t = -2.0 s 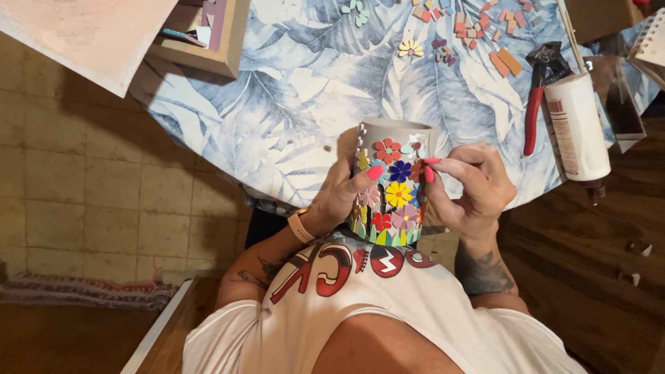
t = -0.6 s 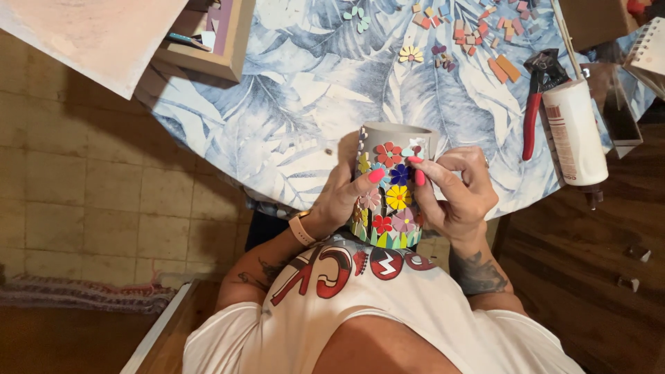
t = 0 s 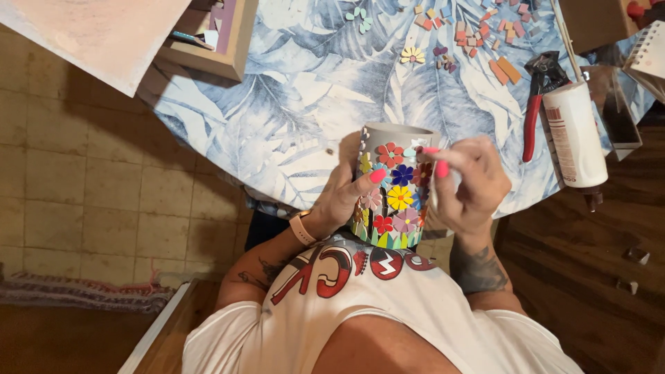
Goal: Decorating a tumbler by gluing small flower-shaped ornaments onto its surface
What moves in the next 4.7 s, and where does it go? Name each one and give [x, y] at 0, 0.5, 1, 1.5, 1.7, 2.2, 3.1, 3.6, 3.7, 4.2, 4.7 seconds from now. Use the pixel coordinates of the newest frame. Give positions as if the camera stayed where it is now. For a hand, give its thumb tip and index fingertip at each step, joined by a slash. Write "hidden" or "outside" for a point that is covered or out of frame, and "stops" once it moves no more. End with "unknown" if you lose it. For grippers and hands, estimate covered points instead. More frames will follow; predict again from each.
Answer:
light blue petal tile: hidden hidden hidden hidden hidden hidden hidden hidden [373, 11] [400, 79] [434, 166]
left hand: [387, 181]/[375, 131] [389, 178]/[377, 131] [386, 179]/[376, 132] [393, 172]/[385, 130] [392, 170]/[383, 131] [392, 167]/[385, 131] [383, 169]/[391, 132] [384, 168]/[395, 142] [385, 170]/[393, 142] [387, 170]/[379, 134] [409, 175]/[387, 127]
right hand: [438, 164]/[431, 154] [429, 177]/[420, 167] [423, 174]/[414, 160] [444, 154]/[430, 145] [440, 153]/[428, 146] [438, 154]/[429, 146] [392, 1]/outside [393, 7]/outside [387, 13]/[380, 4] [432, 37]/[431, 38] [439, 173]/[445, 170]

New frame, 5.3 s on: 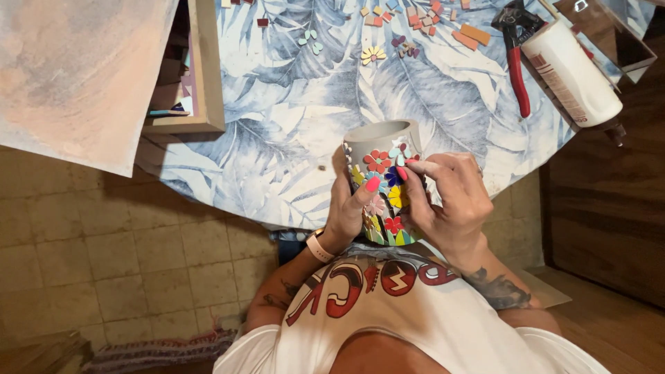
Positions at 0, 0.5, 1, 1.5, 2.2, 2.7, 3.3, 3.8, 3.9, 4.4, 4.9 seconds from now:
gray tumbler with flower mosaic: [384, 184] [387, 184] [385, 182] [385, 181] [385, 182] [384, 182] [391, 185] [397, 191] [397, 186] [397, 187] [393, 190]
right hand: [406, 165]/[413, 166] [406, 182]/[404, 178] [404, 181]/[400, 174] [403, 178]/[399, 167] [410, 175]/[407, 166] [411, 175]/[408, 167] [444, 199]/[430, 153] [434, 212]/[404, 161] [434, 207]/[403, 158] [433, 205]/[404, 157] [434, 208]/[406, 163]

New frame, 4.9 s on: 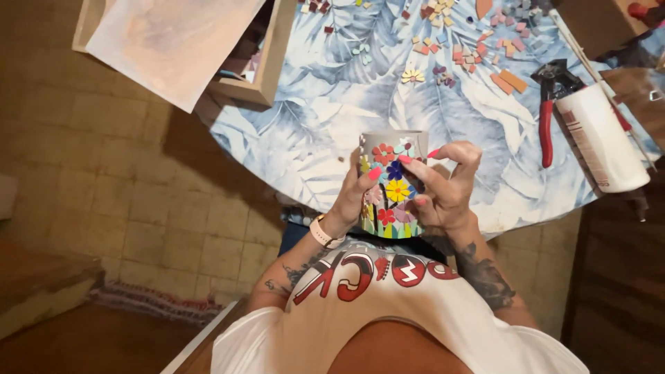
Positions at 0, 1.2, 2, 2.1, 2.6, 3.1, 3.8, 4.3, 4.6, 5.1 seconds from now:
left hand: [381, 166]/[376, 139] [383, 177]/[375, 143] stops
right hand: [418, 200]/[406, 157] [420, 209]/[413, 161] [433, 194]/[423, 148] [438, 188]/[424, 144] [426, 191]/[419, 143] [430, 191]/[422, 156] [426, 190]/[421, 153] [421, 189]/[422, 150] [412, 208]/[408, 168] [414, 203]/[408, 164]

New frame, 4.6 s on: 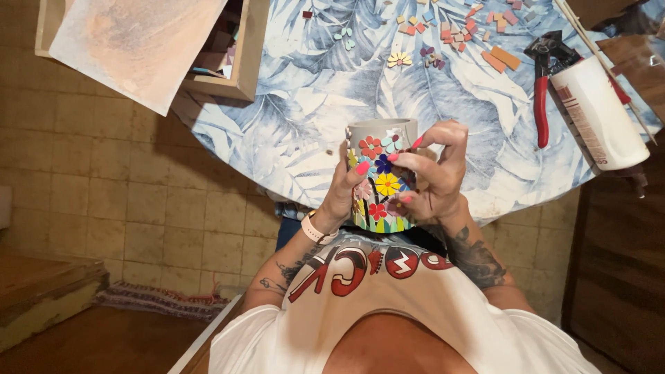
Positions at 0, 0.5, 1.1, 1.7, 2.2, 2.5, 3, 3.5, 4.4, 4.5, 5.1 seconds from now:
light blue petal tile: hidden hidden hidden [346, 44] [406, 93] [395, 135] [402, 134] [396, 137] stops
left hand: [368, 169]/[368, 136] [368, 168]/[366, 134] [369, 167]/[363, 131] [358, 168]/[358, 133] [360, 160]/[369, 130] [362, 152]/[376, 129] [363, 152]/[379, 131] [362, 152]/[380, 128] [365, 163]/[375, 126] [361, 165]/[371, 131] [355, 167]/[376, 141]
right hand: [402, 201]/[397, 158] [405, 195]/[396, 154] [439, 140]/[424, 106] [350, 47]/[349, 35] [403, 93]/[405, 90] [400, 136]/[403, 134] [408, 139]/[415, 133] [404, 134]/[407, 132] [418, 117]/[420, 114] [419, 84]/[419, 82] [362, 41]/[367, 37]

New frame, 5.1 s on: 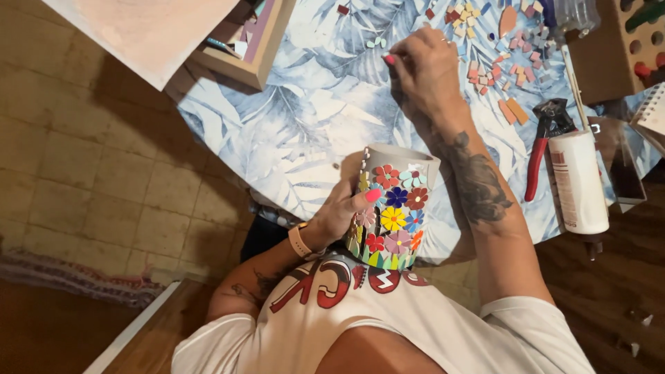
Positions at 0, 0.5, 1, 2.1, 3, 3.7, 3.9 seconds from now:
light blue petal tile: [386, 54] [434, 164] [424, 166] [425, 165] [420, 167] stops
left hand: [379, 199]/[396, 170] [381, 192]/[395, 174] [377, 191]/[387, 181] [379, 191]/[389, 173] [374, 192]/[394, 162] [372, 194]/[391, 165] [368, 196]/[387, 158]
right hand: [393, 56]/[399, 54] [445, 165]/[442, 157] [436, 170]/[434, 158] [443, 164]/[434, 158] [418, 48]/[412, 44] [383, 45]/[383, 32] [387, 50]/[383, 34]

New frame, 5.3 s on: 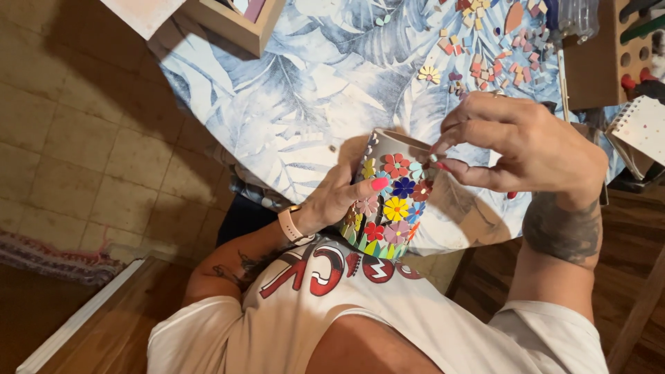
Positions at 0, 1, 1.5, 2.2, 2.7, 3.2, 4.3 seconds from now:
light blue petal tile: [433, 158] [447, 137] [452, 144] [425, 154] [422, 153] hidden [419, 155]
left hand: [381, 186]/[387, 140] [389, 185]/[387, 151] [391, 180]/[396, 166] [387, 190]/[391, 128] [390, 191]/[387, 120] [390, 192]/[390, 119] [389, 189]/[390, 130]
right hand: [450, 171]/[441, 148] [451, 133]/[445, 131] [457, 143]/[448, 141] [430, 150]/[418, 148] [427, 153]/[415, 151] [437, 152]/[413, 153] [451, 169]/[433, 159]

